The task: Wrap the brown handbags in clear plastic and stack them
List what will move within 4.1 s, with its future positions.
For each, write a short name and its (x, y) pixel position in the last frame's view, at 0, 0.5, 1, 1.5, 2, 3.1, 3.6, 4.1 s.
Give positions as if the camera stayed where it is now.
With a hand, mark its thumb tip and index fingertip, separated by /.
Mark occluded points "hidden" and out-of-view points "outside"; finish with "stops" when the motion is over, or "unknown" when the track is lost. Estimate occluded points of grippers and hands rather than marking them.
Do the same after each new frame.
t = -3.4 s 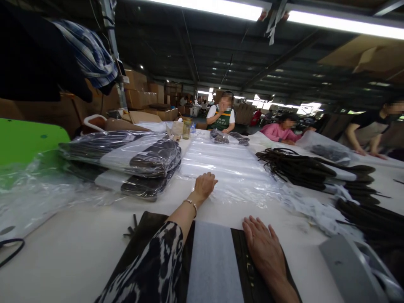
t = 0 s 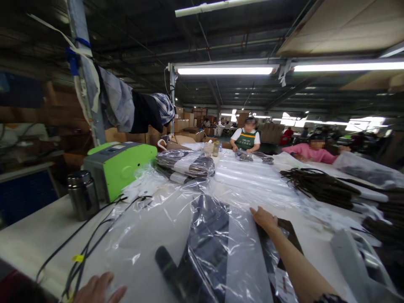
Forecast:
clear plastic bag: (189, 244) (229, 229) (291, 206) (262, 202) (253, 226) (254, 248) (251, 238) (262, 270)

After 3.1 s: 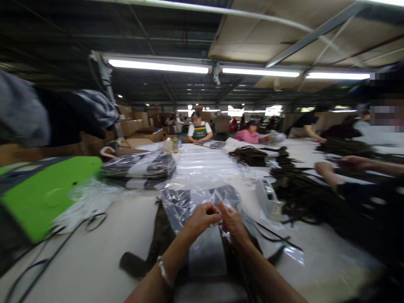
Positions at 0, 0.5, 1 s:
clear plastic bag: (203, 210) (202, 205) (205, 220)
left hand: (224, 215)/(219, 217) (182, 168)/(178, 172) (212, 172)/(210, 179)
right hand: (220, 202)/(224, 216) (230, 220)/(242, 233) (225, 199)/(232, 185)

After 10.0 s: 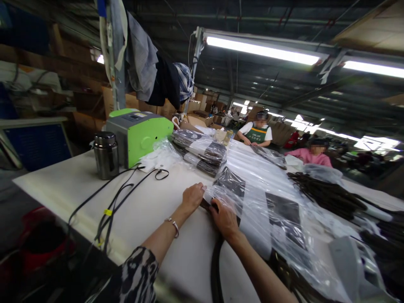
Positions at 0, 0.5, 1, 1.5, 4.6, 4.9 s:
brown handbag with white paper band: (258, 226) (256, 225) (256, 225) (254, 218) (244, 213) (250, 213)
clear plastic bag: (262, 217) (259, 217) (257, 217) (254, 212) (247, 207) (256, 210)
left hand: (204, 187)/(205, 192) (202, 187)/(203, 195) (204, 182)/(205, 187) (201, 179)/(203, 185) (228, 199)/(227, 195) unknown
right hand: (213, 206)/(211, 203) (207, 208)/(209, 207) (207, 206)/(209, 203) (210, 202)/(213, 206) (226, 211)/(228, 199) (241, 213)/(243, 206)

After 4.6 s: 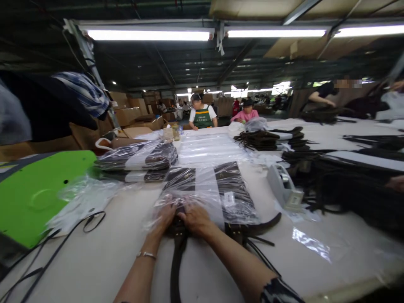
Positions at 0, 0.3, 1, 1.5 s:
brown handbag with white paper band: (203, 200) (208, 198) (213, 208) (215, 206)
clear plastic bag: (201, 195) (205, 194) (212, 213) (210, 212)
right hand: (181, 214)/(181, 200) (192, 207)/(195, 197) (260, 221)/(254, 213) (275, 221)/(272, 214)

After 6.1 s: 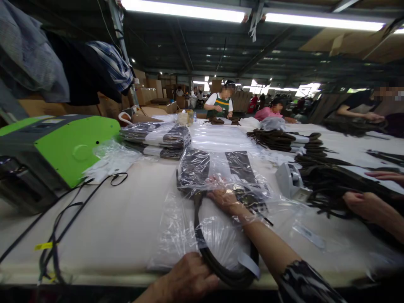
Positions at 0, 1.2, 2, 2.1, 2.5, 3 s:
clear plastic bag: (215, 206) (223, 209) (223, 213) (222, 213) (221, 210) (221, 207)
left hand: (215, 282)/(214, 285) (224, 253)/(223, 239) (231, 266)/(234, 257) (232, 269)/(233, 255) (215, 268)/(218, 261) (220, 259)/(227, 258)
right hand: (208, 194)/(205, 183) (282, 286)/(285, 298) (221, 237)/(217, 240) (220, 235)/(218, 239) (223, 229)/(220, 231) (219, 240)/(222, 243)

